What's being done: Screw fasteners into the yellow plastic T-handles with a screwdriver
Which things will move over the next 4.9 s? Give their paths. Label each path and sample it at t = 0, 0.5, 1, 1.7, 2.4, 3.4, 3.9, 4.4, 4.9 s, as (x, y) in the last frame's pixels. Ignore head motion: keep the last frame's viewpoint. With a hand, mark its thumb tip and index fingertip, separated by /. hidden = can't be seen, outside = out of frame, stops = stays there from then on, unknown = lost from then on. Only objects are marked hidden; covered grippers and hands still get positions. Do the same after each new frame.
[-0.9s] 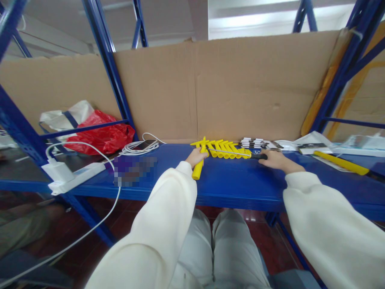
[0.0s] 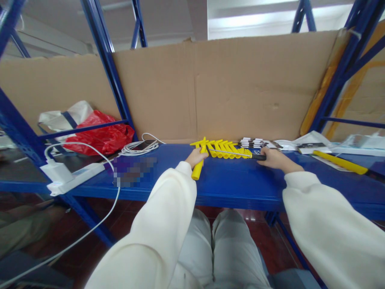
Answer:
yellow plastic T-handle: (200, 161) (200, 162) (200, 161) (201, 160) (233, 165) (232, 166) (243, 159) (240, 155) (237, 152)
black and yellow screwdriver: (251, 156) (252, 156) (252, 156) (249, 158) (243, 165) stops
left hand: (207, 158)/(209, 154) (206, 158)/(208, 154) (206, 157)/(209, 154) (206, 156)/(209, 152) (245, 160)/(246, 154) (240, 160)/(240, 157) (249, 153)/(249, 151) unknown
right hand: (259, 161)/(259, 158) (258, 160)/(258, 159) (259, 160)/(257, 159) (258, 162)/(255, 158) (240, 153)/(242, 154) (265, 156)/(263, 159) (265, 154)/(263, 155) (265, 153)/(262, 152) (264, 158)/(257, 157)

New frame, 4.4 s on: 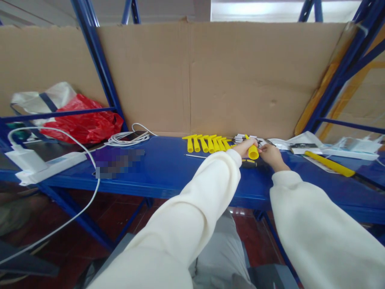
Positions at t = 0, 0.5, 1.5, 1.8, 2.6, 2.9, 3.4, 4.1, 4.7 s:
yellow plastic T-handle: (232, 152) (230, 149) (193, 152) (193, 154) (194, 156) stops
black and yellow screwdriver: (243, 162) (243, 162) (229, 162) (235, 158) (248, 145) stops
right hand: (258, 151)/(255, 151) (256, 156)/(249, 155) (237, 167)/(240, 166) (244, 162)/(244, 158) (257, 148)/(254, 144) (255, 148)/(253, 144) (255, 149)/(252, 144) (252, 153)/(250, 149) (256, 150)/(255, 145)

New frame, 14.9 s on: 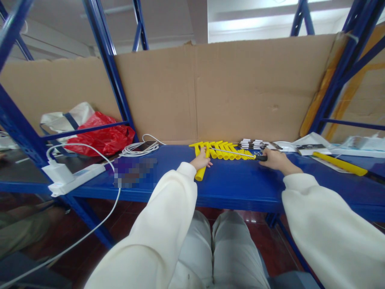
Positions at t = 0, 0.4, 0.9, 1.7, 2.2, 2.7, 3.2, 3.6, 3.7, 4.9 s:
yellow plastic T-handle: (203, 165) (203, 165) (203, 165) (204, 164) (215, 166) (226, 167) (225, 167) (222, 167) (222, 167) hidden
black and yellow screwdriver: (253, 157) (253, 156) (253, 155) (251, 160) (242, 162) (246, 163) stops
left hand: (210, 159)/(206, 145) (212, 159)/(207, 144) (211, 159)/(206, 145) (211, 158)/(208, 142) (225, 162)/(229, 144) (232, 165)/(239, 146) (235, 165)/(239, 147) (235, 159)/(231, 142) (235, 159)/(231, 142) unknown
right hand: (260, 161)/(261, 158) (260, 160)/(259, 157) (259, 160)/(259, 159) (258, 163)/(256, 160) (239, 161)/(236, 158) (239, 151)/(237, 154) (239, 152)/(237, 154) (260, 152)/(258, 154) (263, 154)/(261, 156) (276, 145)/(273, 145)

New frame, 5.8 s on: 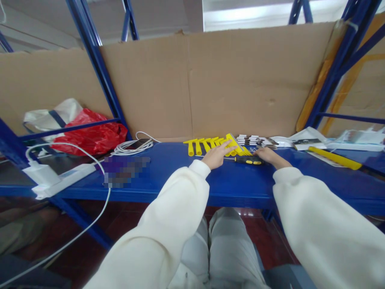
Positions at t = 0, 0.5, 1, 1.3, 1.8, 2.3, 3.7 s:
thin metal blade: hidden (242, 151) (263, 148) (264, 150) (263, 141) hidden hidden
small yellow plastic clamp plate: (233, 144) (236, 148) (236, 149) (236, 150) (236, 150) (238, 150) (246, 147)
left hand: (219, 155)/(238, 146) (219, 158)/(237, 152) stops
right hand: (253, 152)/(250, 155) (237, 152)/(242, 154) (262, 146)/(265, 147) (262, 150)/(269, 149) (258, 142)/(260, 140) (239, 146)/(229, 142) (246, 146)/(247, 143)

